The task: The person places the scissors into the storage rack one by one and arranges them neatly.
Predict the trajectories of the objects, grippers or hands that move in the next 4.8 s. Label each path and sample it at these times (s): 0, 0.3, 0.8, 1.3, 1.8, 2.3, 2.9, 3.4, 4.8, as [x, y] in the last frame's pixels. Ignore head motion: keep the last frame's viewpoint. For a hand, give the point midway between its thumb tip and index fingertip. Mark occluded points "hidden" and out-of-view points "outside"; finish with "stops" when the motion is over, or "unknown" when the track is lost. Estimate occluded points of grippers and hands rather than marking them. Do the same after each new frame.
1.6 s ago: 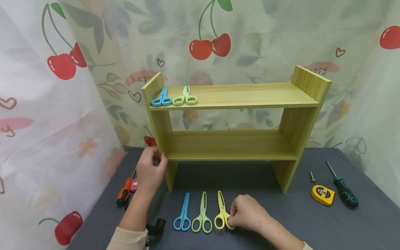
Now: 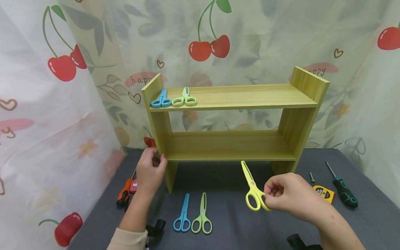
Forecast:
yellow scissors: [253, 187] [261, 183] [273, 173] [283, 152] [282, 124] [262, 97] [233, 76] [213, 80] [207, 97]
right hand: [265, 198] [274, 195] [283, 186] [291, 165] [290, 139] [271, 111] [245, 90] [224, 92] [220, 101]

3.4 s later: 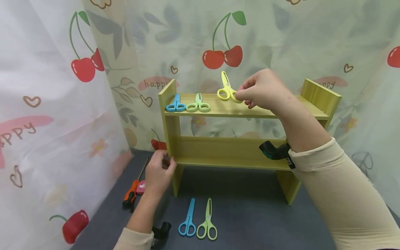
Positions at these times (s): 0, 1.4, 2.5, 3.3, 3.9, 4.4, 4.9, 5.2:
yellow scissors: [227, 87] [221, 103] stops
right hand: [237, 100] [233, 108] [244, 114] [259, 142] [266, 158] [260, 168] [246, 173] [239, 177]

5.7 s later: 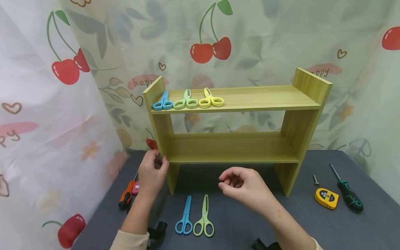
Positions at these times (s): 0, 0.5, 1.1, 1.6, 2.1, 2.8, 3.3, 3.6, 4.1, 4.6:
light green scissors: [204, 217] [204, 217] [204, 217] [204, 217] [204, 217] [205, 218] [207, 216] [207, 215] [212, 210] [215, 206]
right hand: [219, 183] [213, 189] [210, 200] [209, 207] [211, 213] [212, 220] [217, 220] [218, 220] [222, 212] [227, 207]

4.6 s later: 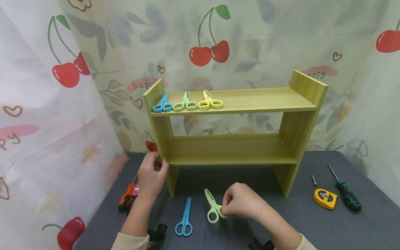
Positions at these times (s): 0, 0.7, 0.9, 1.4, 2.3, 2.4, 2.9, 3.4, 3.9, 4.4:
light green scissors: [214, 207] [220, 204] [225, 202] [235, 194] [258, 176] [260, 174] [265, 155] [261, 126] [256, 105] [246, 92]
right hand: [226, 208] [235, 206] [238, 205] [251, 199] [269, 185] [271, 183] [278, 165] [273, 137] [267, 116] [255, 100]

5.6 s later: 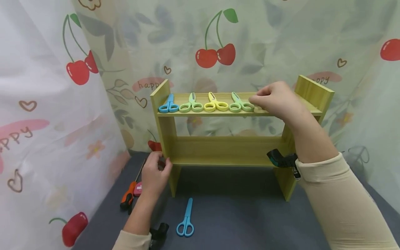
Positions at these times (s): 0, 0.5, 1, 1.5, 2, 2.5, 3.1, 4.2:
right hand: [252, 105] [260, 103] [267, 122] [268, 142] [268, 158] [252, 165] [224, 176] [198, 198]

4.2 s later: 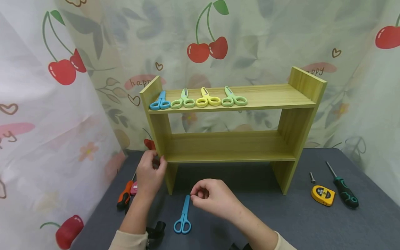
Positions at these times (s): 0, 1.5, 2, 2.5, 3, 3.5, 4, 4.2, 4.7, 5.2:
blue scissors: [184, 215] [184, 216] [183, 216] [185, 217] [184, 213] [184, 207] [189, 200] [192, 197] [202, 187] [218, 179]
right hand: [193, 195] [188, 219] [188, 221] [192, 222] [192, 218] [195, 212] [200, 207] [203, 205] [215, 196] [230, 189]

